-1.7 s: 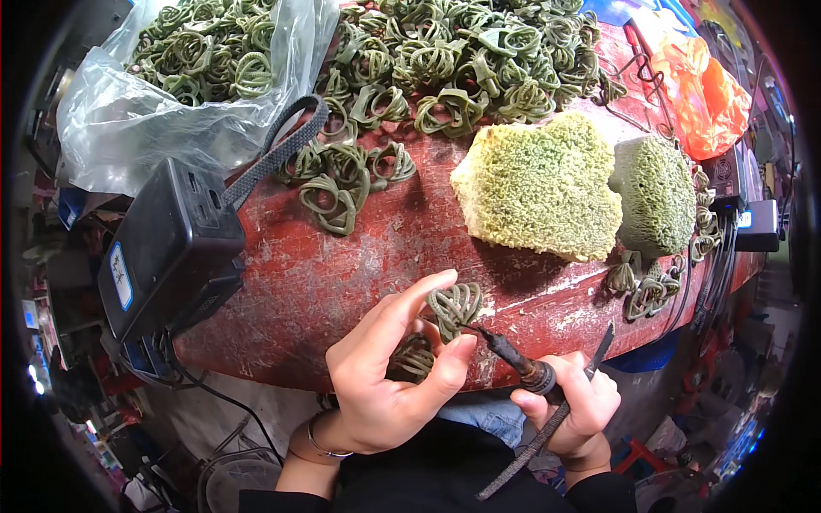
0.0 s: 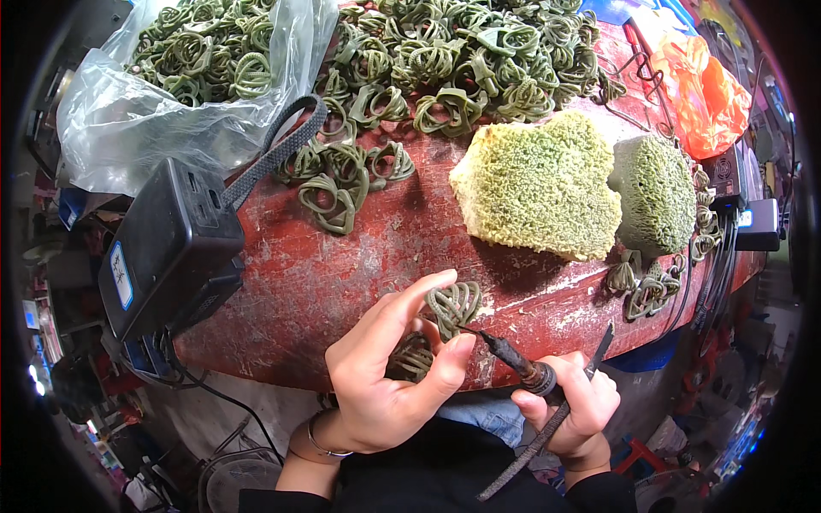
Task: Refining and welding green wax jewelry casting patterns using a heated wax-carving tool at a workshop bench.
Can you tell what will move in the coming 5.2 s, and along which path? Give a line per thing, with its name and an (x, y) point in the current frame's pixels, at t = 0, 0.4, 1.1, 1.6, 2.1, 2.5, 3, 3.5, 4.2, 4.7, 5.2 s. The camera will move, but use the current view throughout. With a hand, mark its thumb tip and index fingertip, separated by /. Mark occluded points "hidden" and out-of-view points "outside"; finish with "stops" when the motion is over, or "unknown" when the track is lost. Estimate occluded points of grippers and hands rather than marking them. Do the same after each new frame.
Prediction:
heated wax-carving tool: hidden (541, 370) (585, 320) (529, 369) (527, 369) (525, 369) (541, 368) (529, 361) (525, 364) (548, 367) (545, 366)
long dark scraping knife: hidden (559, 422) (584, 401) (554, 422) (553, 423) (553, 423) (560, 423) (552, 421) (552, 421) (563, 424) (562, 423)
left hand: (465, 338)/(440, 279) (468, 339)/(436, 275) (456, 345)/(417, 265) stops

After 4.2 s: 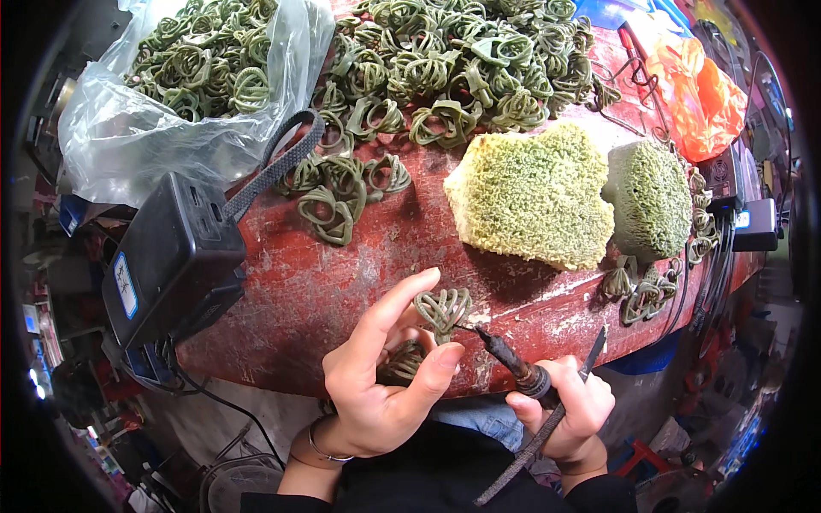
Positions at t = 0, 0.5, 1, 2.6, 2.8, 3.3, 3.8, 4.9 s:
green wax ring pattern: (443, 310) (446, 311) (452, 313) (444, 315) (444, 315) (447, 316) (456, 318) (462, 334)
heated wax-carving tool: (522, 369) (545, 372) (542, 371) (523, 370) (523, 370) (539, 370) (548, 370) (553, 372)
left hand: (456, 345)/(422, 275) (461, 347)/(423, 278) (462, 348)/(430, 283) (460, 345)/(429, 284) (459, 345)/(428, 284) (460, 344)/(429, 290) (456, 351)/(433, 283) (462, 358)/(449, 293)
right hand: (495, 395)/(534, 369) (509, 399)/(540, 372) (506, 399)/(539, 369) (495, 395)/(532, 369) (496, 393)/(533, 368) (502, 397)/(538, 367) (518, 394)/(538, 369) (516, 392)/(540, 367)

